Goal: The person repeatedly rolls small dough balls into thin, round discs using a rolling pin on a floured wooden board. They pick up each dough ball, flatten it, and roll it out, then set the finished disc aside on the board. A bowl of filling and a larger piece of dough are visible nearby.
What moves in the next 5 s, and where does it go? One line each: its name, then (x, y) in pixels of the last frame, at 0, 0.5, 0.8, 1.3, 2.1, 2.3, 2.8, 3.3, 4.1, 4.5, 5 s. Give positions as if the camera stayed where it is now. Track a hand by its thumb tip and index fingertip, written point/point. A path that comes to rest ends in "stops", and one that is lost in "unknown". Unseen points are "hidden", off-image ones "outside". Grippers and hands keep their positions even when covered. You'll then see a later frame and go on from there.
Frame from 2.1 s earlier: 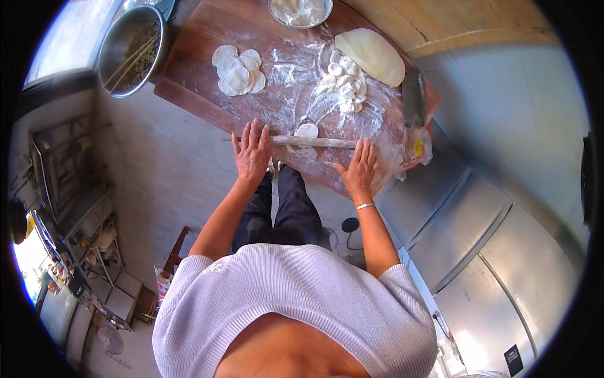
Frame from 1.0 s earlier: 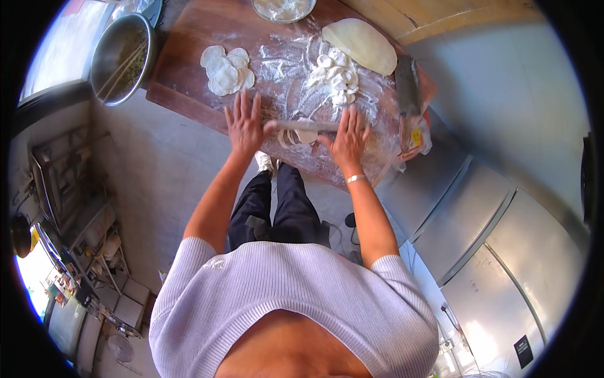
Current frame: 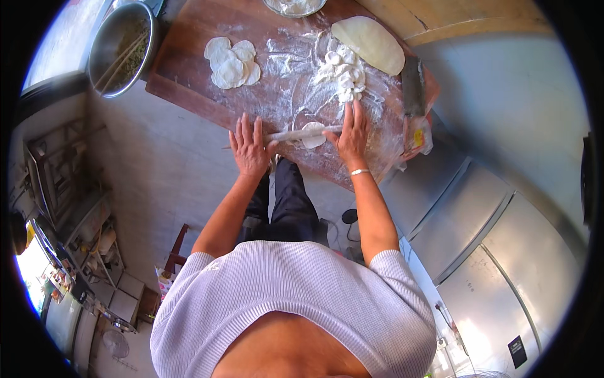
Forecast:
wooden rolling pin: (296, 135) (299, 157) (298, 160) (293, 154) (292, 141) (295, 126) (297, 120) (302, 133) (298, 131) (300, 148) (298, 159)
small white dough piece: (313, 135) (314, 135) (312, 132) (228, 74) stops
left hand: (274, 143)/(261, 121) (270, 161)/(271, 154) (268, 166)/(269, 159) (264, 161)/(263, 154) (260, 144)/(261, 135) (267, 131)/(258, 110) (277, 128)/(257, 100) (274, 142)/(263, 117) (271, 137)/(263, 114) (270, 153)/(269, 145) (267, 164)/(267, 158)
right hand: (323, 132)/(349, 106) (326, 131)/(331, 130) (319, 124)/(322, 123) (329, 72)/(331, 64) (327, 138)/(340, 125) (331, 131)/(358, 110) (330, 134)/(359, 108) (332, 147)/(361, 121) (324, 138)/(350, 111) (326, 144)/(335, 134) (321, 125)/(325, 124)

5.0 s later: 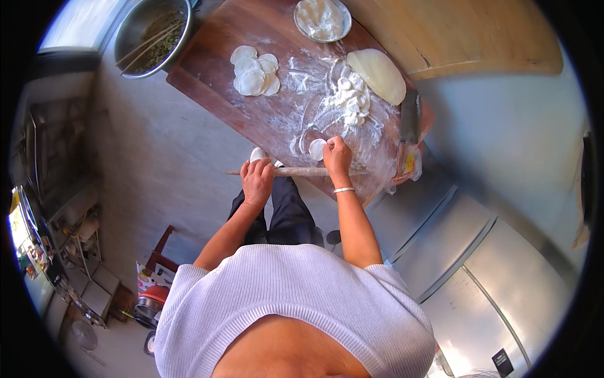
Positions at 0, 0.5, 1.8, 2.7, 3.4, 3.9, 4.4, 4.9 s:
wooden rolling pin: (300, 171) (302, 173) (299, 129) (291, 154) (298, 139) (297, 164) (304, 147) (308, 145)
small white dough piece: (319, 149) (235, 86) stops
left hand: (270, 172)/(271, 166) (271, 174)/(271, 167) (278, 123)/(265, 94) (266, 159)/(262, 143) (286, 142)/(268, 116) (270, 165)/(270, 158) (282, 153)/(274, 124) (282, 143)/(278, 123)
right hand: (324, 144)/(328, 143) (304, 92)/(306, 92) (326, 135)/(357, 124) (315, 169)/(342, 147) (327, 150)/(358, 127) (301, 175)/(316, 147) (325, 163)/(353, 140) (329, 155)/(355, 136)

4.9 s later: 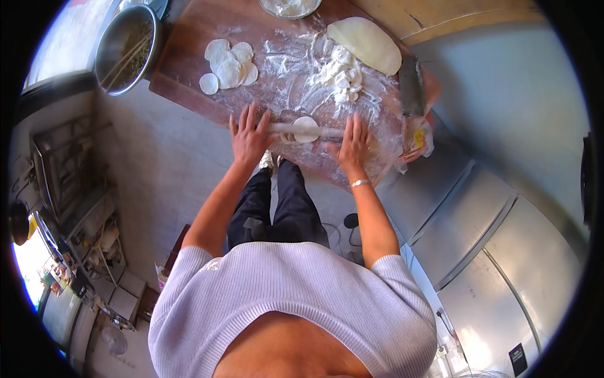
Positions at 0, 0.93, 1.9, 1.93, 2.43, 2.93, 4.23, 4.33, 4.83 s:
wooden rolling pin: (299, 129) (292, 159) (290, 152) (289, 152) (283, 143) (287, 140) (293, 138) (295, 127) (300, 118)
small white dough piece: (305, 129) (306, 133) (220, 83) stops
small white dough piece: hidden hidden (332, 74) (328, 79) (301, 132) stops
left hand: (272, 131)/(264, 112) (264, 165)/(261, 161) (264, 160)/(261, 153) (264, 160)/(261, 153) (258, 145)/(254, 138) (270, 154)/(252, 127) (268, 147)/(264, 130) (270, 132)/(263, 108) (278, 117)/(265, 89)
right hand: (324, 138)/(350, 113) (309, 125)/(314, 121) (334, 80)/(338, 74) (330, 84)/(335, 79) (324, 135)/(335, 120) (327, 149)/(355, 125) (326, 143)/(349, 119) (328, 131)/(356, 109) (329, 127)/(360, 106)

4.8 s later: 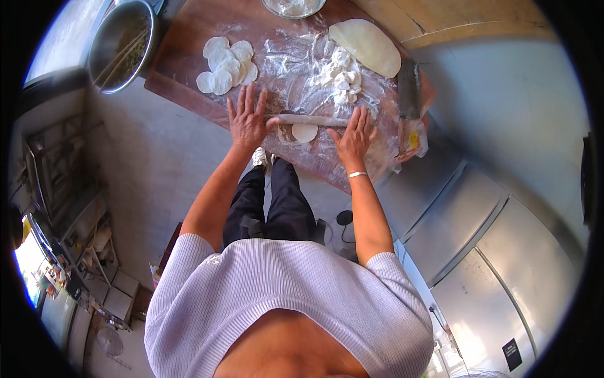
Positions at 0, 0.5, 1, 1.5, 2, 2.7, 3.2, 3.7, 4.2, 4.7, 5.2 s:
wooden rolling pin: (299, 119) (293, 157) (295, 162) (283, 154) (283, 149) (281, 136) (280, 143) (286, 138) (295, 122) (283, 146) (281, 145)
small white dough piece: (304, 130) (302, 133) (276, 115) (218, 75) stops
small white dough piece: hidden hidden hidden (326, 58) (266, 129) (286, 133) (286, 133) (286, 133) (286, 133) (286, 133) (292, 132)
left hand: (277, 117)/(265, 89) (265, 158)/(264, 153) (264, 165)/(264, 158) (254, 160)/(253, 153) (257, 153)/(256, 144) (265, 148)/(245, 123) (249, 147)/(248, 139) (263, 139)/(247, 118) (274, 119)/(253, 90) (258, 149)/(256, 139) (263, 150)/(260, 141)
right hand: (327, 128)/(358, 108) (309, 128)/(314, 127) (281, 110)/(284, 104) (342, 60)/(354, 64) (293, 130)/(298, 119) (316, 146)/(348, 122) (295, 158)/(311, 128) (310, 146)/(339, 121) (311, 130)/(344, 106) (300, 153)/(309, 131) (303, 130)/(301, 125)

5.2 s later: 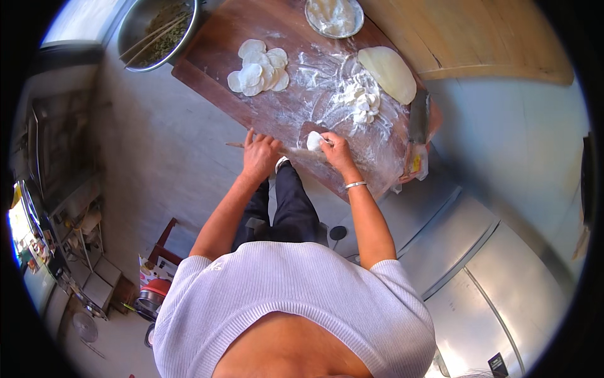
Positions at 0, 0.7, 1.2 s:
small white dough piece: (315, 142) (258, 76) (258, 76)
small white dough piece: hidden (355, 90) (320, 118)
right hand: (319, 142)/(318, 137) (353, 92)/(366, 90) (313, 134)/(322, 116)

